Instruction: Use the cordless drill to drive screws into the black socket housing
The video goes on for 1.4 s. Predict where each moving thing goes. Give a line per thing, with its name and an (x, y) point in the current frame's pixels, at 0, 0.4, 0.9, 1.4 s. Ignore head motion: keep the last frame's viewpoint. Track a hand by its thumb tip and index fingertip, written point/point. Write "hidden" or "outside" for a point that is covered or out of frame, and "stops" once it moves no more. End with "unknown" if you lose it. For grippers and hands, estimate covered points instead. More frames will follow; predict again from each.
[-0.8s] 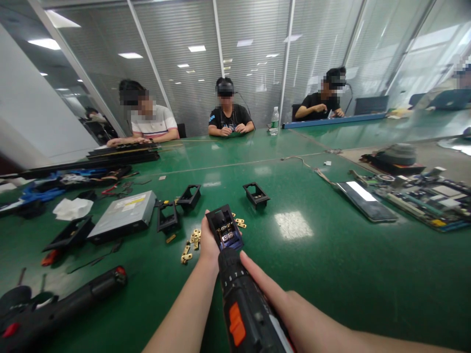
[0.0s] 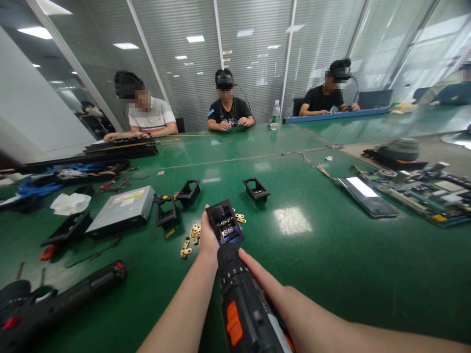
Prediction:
right hand: (266, 346)/(248, 320) outside/(244, 333) outside/(242, 341) outside/(244, 334)

